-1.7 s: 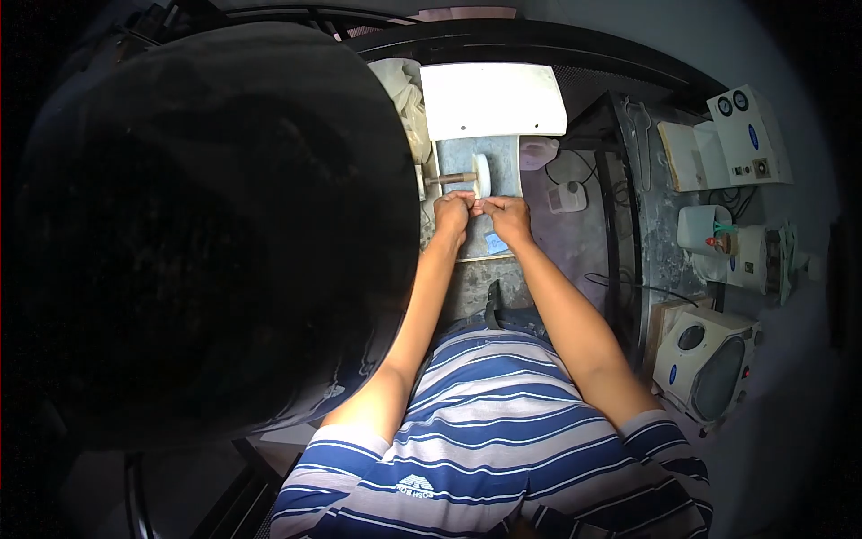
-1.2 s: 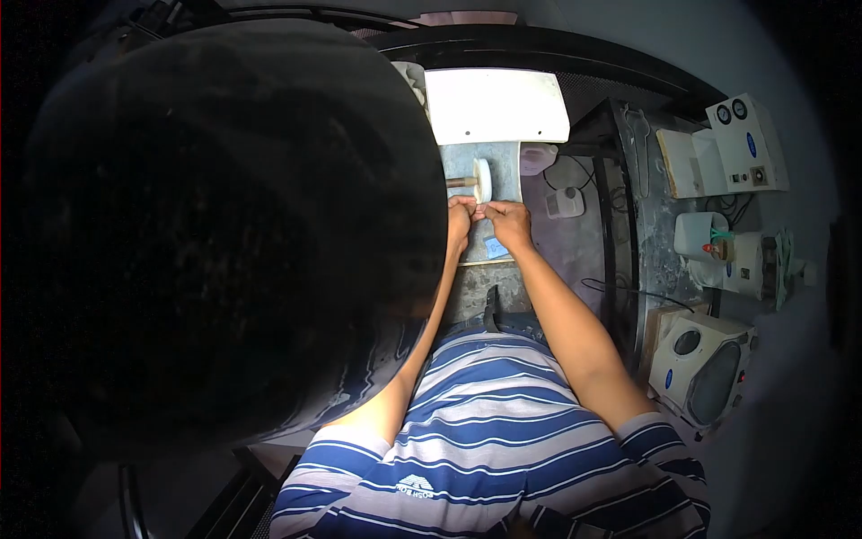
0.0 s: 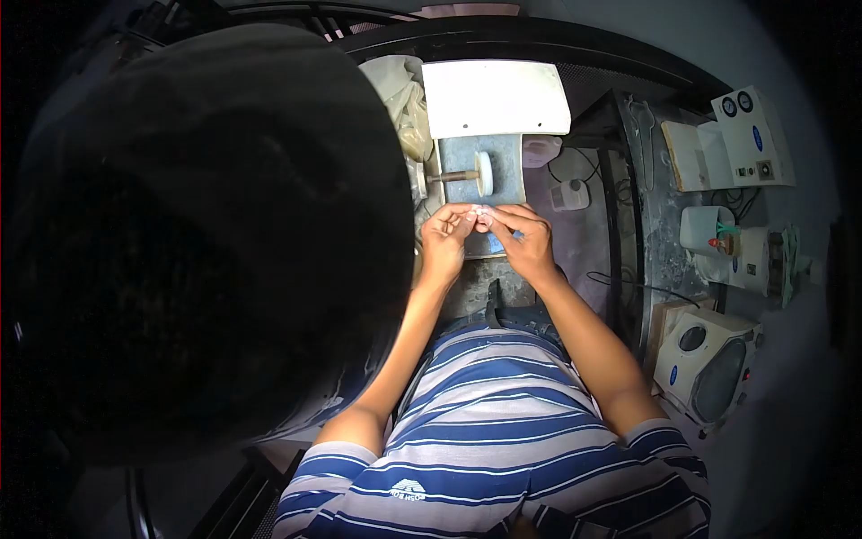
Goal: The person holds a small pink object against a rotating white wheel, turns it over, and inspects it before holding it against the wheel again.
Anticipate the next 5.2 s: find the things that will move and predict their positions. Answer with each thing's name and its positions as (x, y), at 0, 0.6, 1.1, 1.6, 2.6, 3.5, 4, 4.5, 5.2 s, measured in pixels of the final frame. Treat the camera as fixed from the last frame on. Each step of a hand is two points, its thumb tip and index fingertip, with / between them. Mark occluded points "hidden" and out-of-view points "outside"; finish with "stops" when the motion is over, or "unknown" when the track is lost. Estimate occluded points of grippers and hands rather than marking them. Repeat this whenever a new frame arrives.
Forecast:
small pink dental piece: (481, 210) (487, 239) (483, 240) (500, 232) (488, 200) (486, 199) (482, 199) (490, 200) (489, 200)
left hand: (473, 214)/(478, 209) (476, 255)/(481, 240) (476, 258)/(479, 245) (491, 247)/(495, 237) (481, 197)/(485, 201) (481, 196)/(483, 200) (474, 194)/(476, 198) (485, 198)/(487, 199) (484, 197)/(487, 199)
right hand: (495, 219)/(491, 207) (507, 253)/(506, 238) (503, 248)/(505, 231) (508, 243)/(506, 220) (489, 199)/(488, 198) (487, 199)/(487, 202) (480, 199)/(480, 204) (492, 202)/(491, 200) (490, 200)/(488, 200)

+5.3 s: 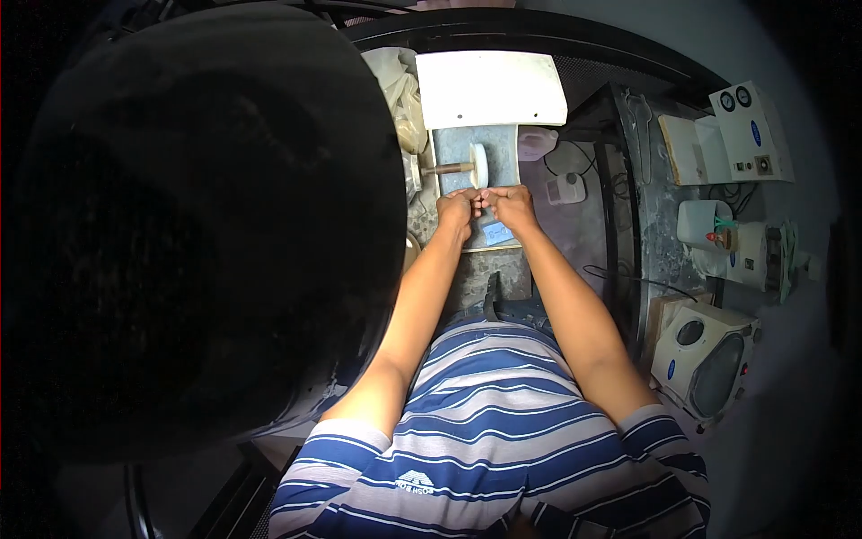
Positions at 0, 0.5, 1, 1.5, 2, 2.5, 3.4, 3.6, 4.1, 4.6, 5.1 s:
right hand: (485, 192)/(483, 193) (492, 194)/(489, 188) (486, 192)/(485, 192) (486, 192)/(485, 193) (485, 192)/(483, 190) (491, 210)/(488, 200) (486, 191)/(483, 191) stops

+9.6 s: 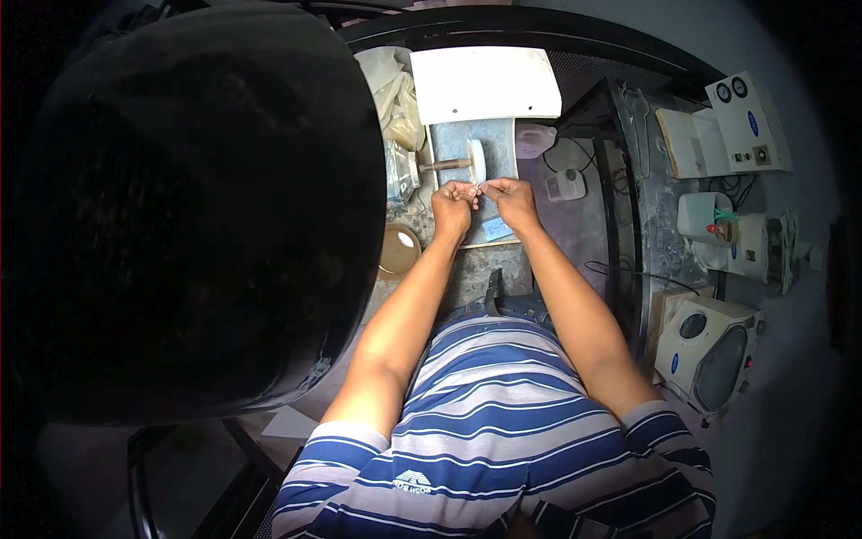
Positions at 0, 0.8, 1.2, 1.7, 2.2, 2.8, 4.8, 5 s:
small pink dental piece: (478, 187) (480, 186) (478, 187) (479, 187) (478, 187) (479, 187) (484, 251) (484, 250)
left hand: (475, 187)/(475, 187) (475, 188)/(478, 189) (476, 188)/(477, 190) (477, 187)/(478, 188) (475, 187)/(476, 188) (476, 189)/(476, 189) (467, 254)/(469, 243) (466, 256)/(468, 241)
right hand: (485, 187)/(483, 187) (484, 186)/(484, 186) (485, 187)/(484, 186) (486, 187)/(484, 185) (484, 187)/(483, 187) (485, 187)/(484, 187) (510, 259)/(506, 244) (509, 257)/(505, 245)

